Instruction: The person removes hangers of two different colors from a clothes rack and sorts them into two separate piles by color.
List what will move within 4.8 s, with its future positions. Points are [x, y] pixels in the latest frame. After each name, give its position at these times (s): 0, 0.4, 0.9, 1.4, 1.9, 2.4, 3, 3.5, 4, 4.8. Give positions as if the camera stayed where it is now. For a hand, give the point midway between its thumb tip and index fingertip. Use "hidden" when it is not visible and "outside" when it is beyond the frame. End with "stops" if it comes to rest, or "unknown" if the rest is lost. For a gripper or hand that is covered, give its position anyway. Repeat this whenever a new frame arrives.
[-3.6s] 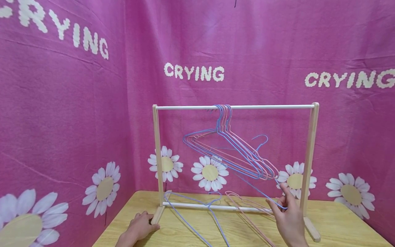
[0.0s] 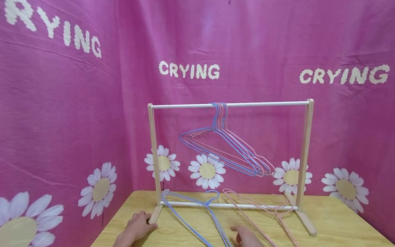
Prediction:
pink wire hanger: [233, 149] [233, 149] [233, 149] [233, 149] [233, 149] [232, 149] [233, 149] [236, 147] [245, 144] [257, 160]

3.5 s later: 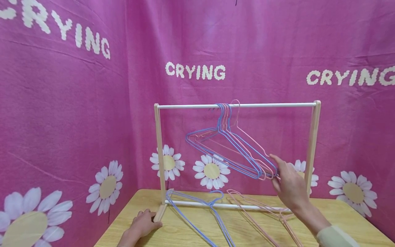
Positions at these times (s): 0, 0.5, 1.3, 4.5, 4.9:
pink wire hanger: [241, 148] [250, 145] [262, 161] [270, 220] [270, 220]
right hand: [271, 163] [278, 164] [289, 183] unknown

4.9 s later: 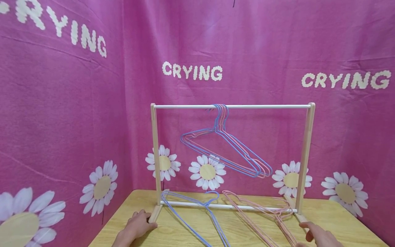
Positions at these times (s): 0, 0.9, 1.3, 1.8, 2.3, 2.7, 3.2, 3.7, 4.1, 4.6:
blue wire hanger: [230, 150] [230, 150] [230, 150] [231, 150] [231, 150] [231, 150] [236, 149] [242, 147] [246, 152] [246, 160]
right hand: [295, 230] [278, 180] [271, 171] [261, 165] [258, 165] [256, 165] [260, 166] [266, 168] [271, 177] [270, 185]

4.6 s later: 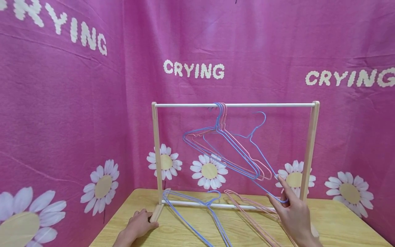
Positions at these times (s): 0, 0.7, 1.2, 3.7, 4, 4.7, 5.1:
blue wire hanger: [248, 159] [238, 178] [224, 190] [199, 218] stops
right hand: [273, 185] [262, 197] [247, 207] unknown

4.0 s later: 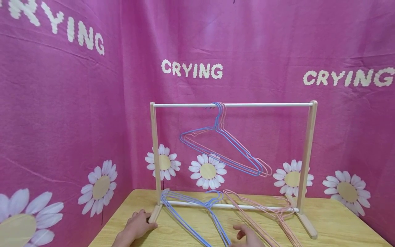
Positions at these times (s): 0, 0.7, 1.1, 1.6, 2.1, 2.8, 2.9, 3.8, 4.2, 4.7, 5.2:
pink wire hanger: [229, 149] [229, 149] [229, 149] [229, 149] [229, 149] [230, 149] [230, 148] [258, 136] [271, 143] [283, 158] [278, 188]

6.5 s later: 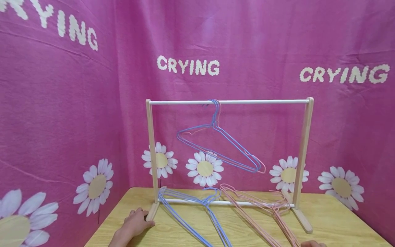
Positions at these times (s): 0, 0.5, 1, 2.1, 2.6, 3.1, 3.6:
pink wire hanger: [222, 145] [222, 145] [222, 145] [223, 145] [226, 144] [236, 143] [247, 144]

